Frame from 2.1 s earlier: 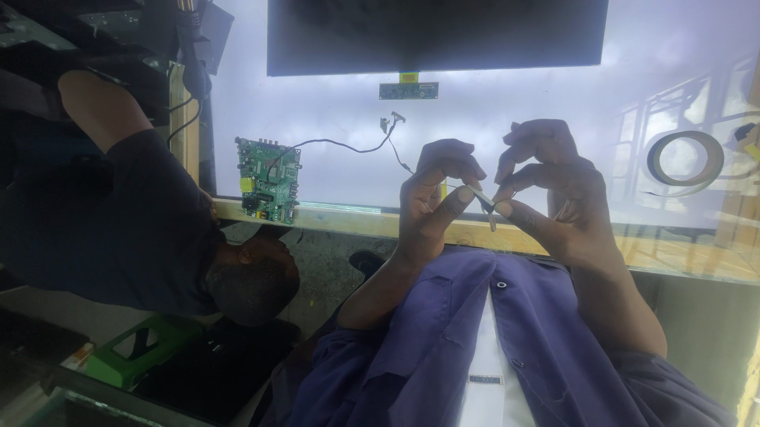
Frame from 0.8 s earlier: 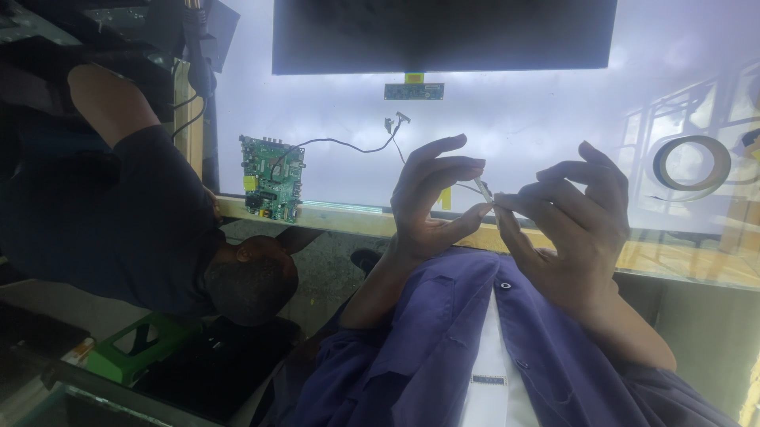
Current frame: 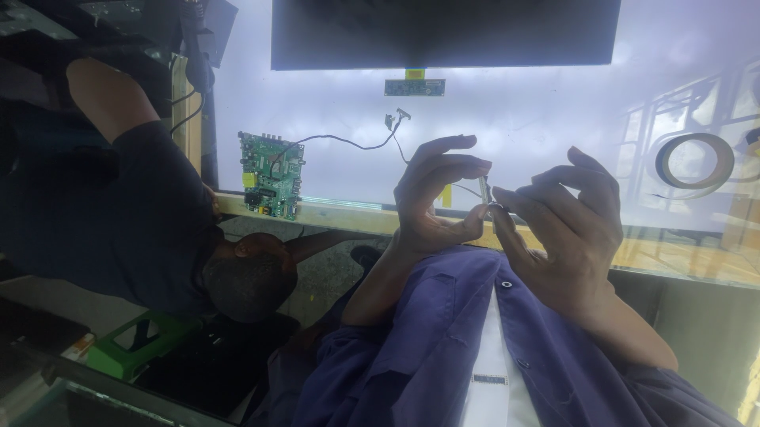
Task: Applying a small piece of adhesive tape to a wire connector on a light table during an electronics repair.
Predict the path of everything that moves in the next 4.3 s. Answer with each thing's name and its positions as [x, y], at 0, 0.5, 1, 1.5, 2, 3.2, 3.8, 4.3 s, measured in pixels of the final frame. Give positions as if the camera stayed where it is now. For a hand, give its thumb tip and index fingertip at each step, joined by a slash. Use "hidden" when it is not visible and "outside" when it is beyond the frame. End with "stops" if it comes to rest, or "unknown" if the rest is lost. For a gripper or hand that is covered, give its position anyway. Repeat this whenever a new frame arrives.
thin cable with flat white connector: [484, 190] [482, 203] [486, 206] [487, 198] [486, 199] [510, 198] [509, 284] [540, 295]
strip of black adhesive tape: [501, 204] [522, 216] [527, 208] [527, 202] [527, 201] [547, 198] [543, 283] [577, 291]
left hand: [483, 200]/[484, 171] [472, 216]/[491, 184] [475, 216]/[494, 184] [474, 201]/[495, 182] [486, 207]/[493, 183] [499, 200]/[510, 185] [500, 287]/[511, 276] [532, 303]/[542, 289]
right hand: [500, 191]/[501, 198] [495, 207]/[505, 215] [494, 205]/[498, 199] [497, 197]/[502, 190] [497, 197]/[502, 189] [521, 195]/[529, 193] [521, 275]/[529, 275] [552, 285]/[560, 283]

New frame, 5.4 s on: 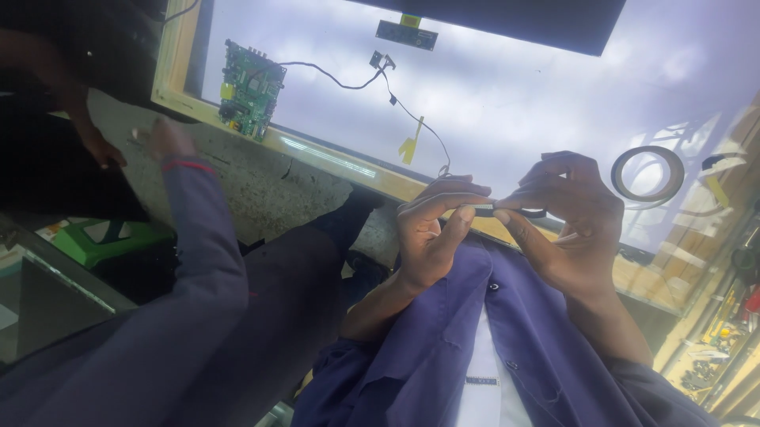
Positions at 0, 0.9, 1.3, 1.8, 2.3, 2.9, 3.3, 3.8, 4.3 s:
thin cable with flat white connector: [480, 208] [492, 175] [496, 188] [497, 194] [490, 193] [498, 184] [495, 186] [489, 189] [489, 188]
strip of black adhesive tape: [522, 212] [525, 178] [526, 191] [509, 200] [518, 201] [526, 186] [522, 189] stops
left hand: [466, 206]/[486, 201] [483, 170]/[490, 172] [489, 183]/[501, 184] [483, 195]/[489, 183] [476, 188]/[484, 187] [498, 191]/[497, 181] [496, 189]/[491, 188] [501, 192]/[493, 191] [502, 194]/[495, 185]
right hand: [496, 206]/[503, 210] [514, 173]/[514, 176] [516, 189]/[517, 192] [519, 194]/[517, 191] [511, 192]/[511, 191] [517, 181]/[523, 180] [514, 182]/[520, 183] [504, 185]/[510, 186] [503, 182]/[509, 184]

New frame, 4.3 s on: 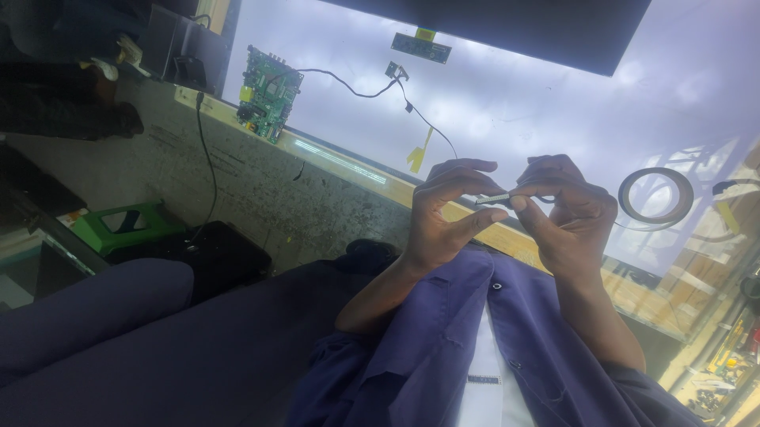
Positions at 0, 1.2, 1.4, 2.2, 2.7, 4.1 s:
thin cable with flat white connector: [493, 199] [491, 197] [483, 200] [492, 213] [495, 217] [491, 219]
strip of black adhesive tape: [522, 202] [523, 197] [513, 206] [511, 219] [511, 220] [503, 226]
left hand: [506, 206]/[499, 197] [497, 210]/[496, 190] [494, 202]/[493, 197] [501, 216]/[495, 211] [501, 222]/[495, 217] [502, 228]/[498, 215]
right hand: [507, 194]/[513, 196] [505, 193]/[512, 193] [500, 201]/[510, 202] [506, 215]/[510, 219] [510, 216]/[517, 216] [499, 228]/[505, 218]

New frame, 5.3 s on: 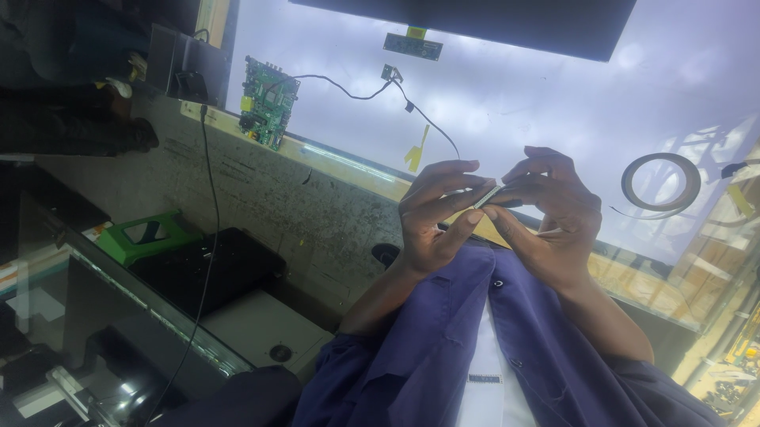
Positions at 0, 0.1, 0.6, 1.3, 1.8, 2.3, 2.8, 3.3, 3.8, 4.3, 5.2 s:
thin cable with flat white connector: [486, 197] [485, 197] [482, 196] [478, 196] [482, 197] [484, 197] [481, 205] [480, 211] [483, 218] [483, 219] [489, 212]
strip of black adhesive tape: [496, 203] [496, 203] [492, 202] [489, 199] [492, 198] [494, 198] [489, 207] [483, 214] hidden hidden hidden
left hand: [480, 210]/[490, 189] [476, 209]/[489, 188] [472, 204]/[486, 188] [466, 205]/[483, 189] [468, 205]/[485, 191] [469, 207]/[486, 190] [469, 213]/[487, 200] [469, 219]/[488, 207] [470, 226]/[492, 211] [472, 226]/[492, 210] [476, 224]/[494, 204]
right hand: [479, 206]/[490, 202] [480, 205]/[490, 202] [477, 207]/[491, 208] [494, 201]/[506, 201] [496, 192]/[507, 195] [497, 188]/[505, 196] [492, 199]/[503, 200] [492, 207]/[518, 196] [502, 212]/[525, 212] [499, 214]/[508, 214] [503, 201]/[510, 207]

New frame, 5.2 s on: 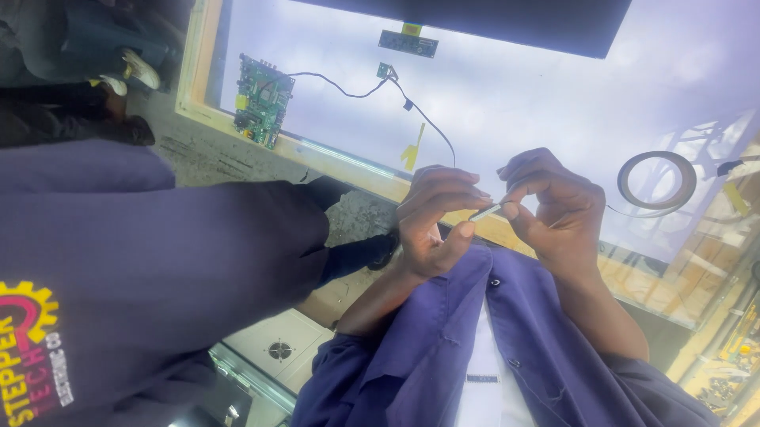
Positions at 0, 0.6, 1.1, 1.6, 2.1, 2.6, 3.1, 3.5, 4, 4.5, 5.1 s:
thin cable with flat white connector: [486, 212] [499, 214] [475, 202] [471, 203] [473, 214] [477, 227] [478, 237] [476, 234] [484, 240] [485, 228] [486, 198]
left hand: [472, 225]/[490, 204] [512, 234]/[492, 191] [474, 205]/[483, 196] [478, 203]/[479, 202] [483, 216]/[482, 215] [488, 228]/[486, 225] [493, 237]/[488, 234] [488, 235]/[484, 230] [498, 240]/[490, 233] [498, 232]/[491, 222] [490, 199]/[486, 199]
right hand: [499, 201]/[507, 207] [495, 195]/[505, 203] [491, 191]/[500, 197] [489, 198]/[498, 201] [486, 209]/[499, 205] [493, 224]/[507, 220] [496, 228]/[505, 223] [504, 237]/[508, 232] [503, 241]/[504, 235] [501, 228]/[506, 224] [488, 208]/[499, 199]

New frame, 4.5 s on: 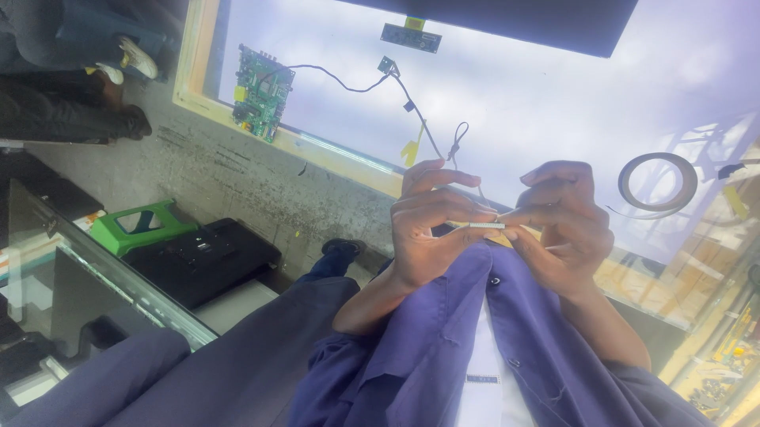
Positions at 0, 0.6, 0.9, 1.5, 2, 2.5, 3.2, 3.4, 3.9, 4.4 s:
thin cable with flat white connector: [487, 225] [488, 195] [492, 195] [497, 185] [509, 177] [490, 179] [493, 186] [490, 188] [490, 192] [488, 182]
left hand: [500, 229]/[493, 220] [492, 196]/[488, 196] [494, 196]/[485, 197] [495, 188]/[486, 191] [482, 184]/[485, 188] [479, 181]/[479, 184] [486, 188]/[481, 192] [482, 188]/[480, 193] [481, 194]/[481, 199] [478, 196]/[476, 207]
right hand: [502, 226]/[507, 221] [490, 205]/[500, 197] [493, 201]/[504, 202] [494, 188]/[507, 197] [508, 176]/[518, 190] [490, 187]/[497, 187] [490, 192]/[502, 197] [488, 194]/[500, 197] [493, 200]/[502, 203] [496, 209]/[488, 221]

